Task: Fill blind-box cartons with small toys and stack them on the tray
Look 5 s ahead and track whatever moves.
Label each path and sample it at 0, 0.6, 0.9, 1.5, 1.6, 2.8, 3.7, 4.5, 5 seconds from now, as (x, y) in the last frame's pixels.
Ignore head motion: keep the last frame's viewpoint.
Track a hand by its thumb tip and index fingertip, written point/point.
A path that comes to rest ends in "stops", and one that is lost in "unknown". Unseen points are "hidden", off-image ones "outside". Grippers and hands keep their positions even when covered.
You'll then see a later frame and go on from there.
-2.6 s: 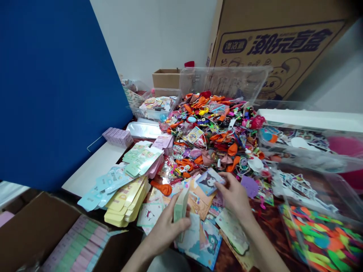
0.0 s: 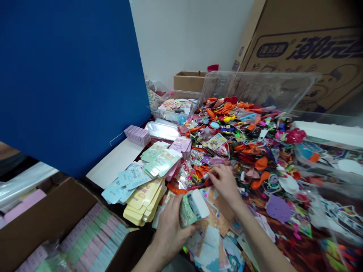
green blind-box carton: (192, 209) (193, 208) (192, 207) (192, 209) (195, 210) (205, 216) (221, 224) (222, 221) (230, 219)
lilac hair tie: (214, 169) (233, 169) (218, 163) hidden hidden hidden hidden hidden hidden
small yellow toy: hidden hidden hidden (223, 167) (226, 168) hidden hidden (226, 229) hidden
left hand: (198, 223)/(189, 196) (197, 225)/(191, 195) (197, 224)/(192, 194) (197, 226)/(191, 195) (201, 228)/(193, 196) (206, 229)/(206, 201) (215, 235)/(219, 210) (219, 235)/(220, 205) (228, 232)/(228, 203)
right hand: (206, 171)/(210, 176) (235, 162)/(235, 169) (212, 161)/(211, 162) (225, 171)/(220, 170) (226, 172)/(222, 167) (222, 212)/(211, 207) (243, 220)/(235, 211) (239, 230)/(235, 233) (238, 234)/(231, 234)

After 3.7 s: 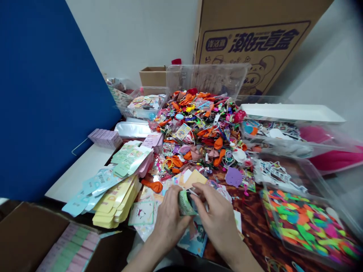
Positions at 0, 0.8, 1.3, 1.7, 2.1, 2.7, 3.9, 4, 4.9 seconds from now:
green blind-box carton: (187, 202) (188, 200) (193, 196) (193, 202) (203, 210) (203, 210) (211, 207) (215, 208) (206, 208)
black-and-white sticker: hidden hidden hidden hidden (277, 172) hidden (326, 215) (314, 215) (217, 210)
left hand: (183, 214)/(184, 191) (187, 212)/(185, 187) (192, 208)/(190, 183) (194, 212)/(191, 188) (202, 219)/(203, 193) (204, 220)/(206, 194) (213, 223)/(210, 194) (215, 225)/(211, 195) (205, 220)/(203, 194)
right hand: (197, 193)/(191, 188) (195, 203)/(193, 206) (195, 206)/(192, 208) (288, 179)/(283, 187) (273, 168)/(275, 165) (320, 208)/(302, 205) (314, 208)/(315, 208) unknown

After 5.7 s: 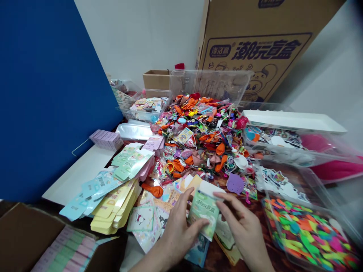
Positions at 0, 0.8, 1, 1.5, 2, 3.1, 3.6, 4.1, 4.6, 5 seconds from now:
green blind-box carton: (204, 215) (208, 228) (208, 233) (207, 237) (204, 238) (155, 168) (155, 168) (155, 168) (163, 172) (172, 177)
purple blind-box carton: (153, 144) (153, 144) (153, 144) (153, 144) (153, 144) (153, 144) (153, 144) (157, 133) (152, 144) (152, 144)
left hand: (204, 221)/(195, 189) (204, 223)/(200, 200) (202, 225)/(199, 198) (199, 222)/(201, 204) (195, 217)/(201, 202) (161, 142)/(157, 138) (158, 142)/(154, 139) (158, 138)/(156, 133) (164, 170)/(167, 156) (163, 171)/(168, 149)
right hand: (216, 201)/(214, 198) (220, 212)/(215, 199) (215, 214)/(210, 216) (210, 211)/(211, 218) (213, 227)/(207, 215) unknown

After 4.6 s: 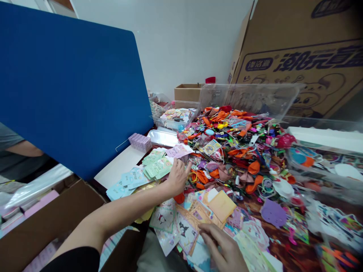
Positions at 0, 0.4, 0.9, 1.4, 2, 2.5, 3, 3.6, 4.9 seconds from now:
green blind-box carton: (187, 180) (196, 185) (211, 195) (212, 203) (218, 210) (220, 220) (220, 226) (218, 224) (185, 168)
purple blind-box carton: (179, 150) (179, 150) (179, 150) (179, 150) (179, 150) (179, 150) (179, 150) (179, 150) (186, 148)
left hand: (187, 178)/(192, 164) (186, 178)/(194, 158) (211, 205)/(218, 179) (208, 214)/(220, 186) (217, 222)/(220, 190) (218, 232)/(220, 201) (219, 233)/(224, 207) (224, 242)/(215, 198) (186, 153)/(184, 142)
right hand: (203, 232)/(197, 230) (206, 234)/(200, 231) (227, 202)/(220, 197) (223, 211)/(216, 206) (229, 218)/(222, 214) (228, 222)/(226, 223) (227, 231)/(221, 226) (229, 223)/(228, 220) (233, 228)/(224, 221)

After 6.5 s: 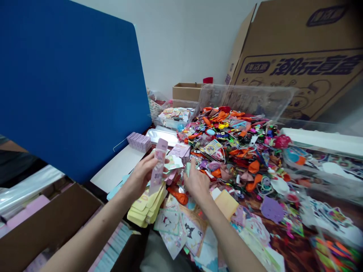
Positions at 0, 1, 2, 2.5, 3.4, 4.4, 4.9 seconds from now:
green blind-box carton: (188, 169) (180, 179) stops
purple blind-box carton: (158, 166) (236, 256) (243, 259) (245, 258) (236, 270) (228, 269) (222, 212)
left hand: (160, 157)/(166, 156) (240, 256)/(247, 259) (234, 244)/(227, 229) (233, 247)/(237, 231) (232, 258)/(232, 227) (228, 238)/(231, 236) (235, 241)/(217, 204)
right hand: (184, 173)/(192, 160) (241, 234)/(239, 214) (248, 240)/(251, 257) (254, 241)/(247, 234) (237, 240)/(238, 249) (241, 250)/(231, 240) (252, 253)/(245, 229)

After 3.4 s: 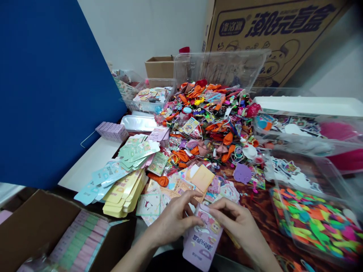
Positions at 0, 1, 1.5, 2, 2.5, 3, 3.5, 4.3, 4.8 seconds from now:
purple blind-box carton: (203, 236) (196, 238) (193, 188) (200, 193) (208, 198) (204, 192) (197, 188) (201, 193) (216, 199)
pale green cartoon card: (228, 207) (228, 207) (226, 207) (235, 197) hidden hidden hidden hidden hidden
hair tie with dark charm: hidden hidden hidden hidden (241, 150) (240, 150) (237, 168) (209, 184) hidden
left hand: (204, 224)/(205, 198) (200, 209)/(204, 205) (206, 210)/(193, 180) (193, 203)/(195, 181) (203, 209)/(207, 185) (201, 210)/(200, 184) (198, 203)/(193, 179) (194, 204)/(196, 182) (213, 211)/(210, 187)
right hand: (208, 209)/(210, 215) (211, 216)/(205, 208) (224, 212)/(219, 195) (234, 184)/(232, 186) (210, 171)/(205, 161) (234, 151)/(237, 147) (242, 160)/(242, 166) (208, 184)/(204, 182) (310, 188)/(305, 195)

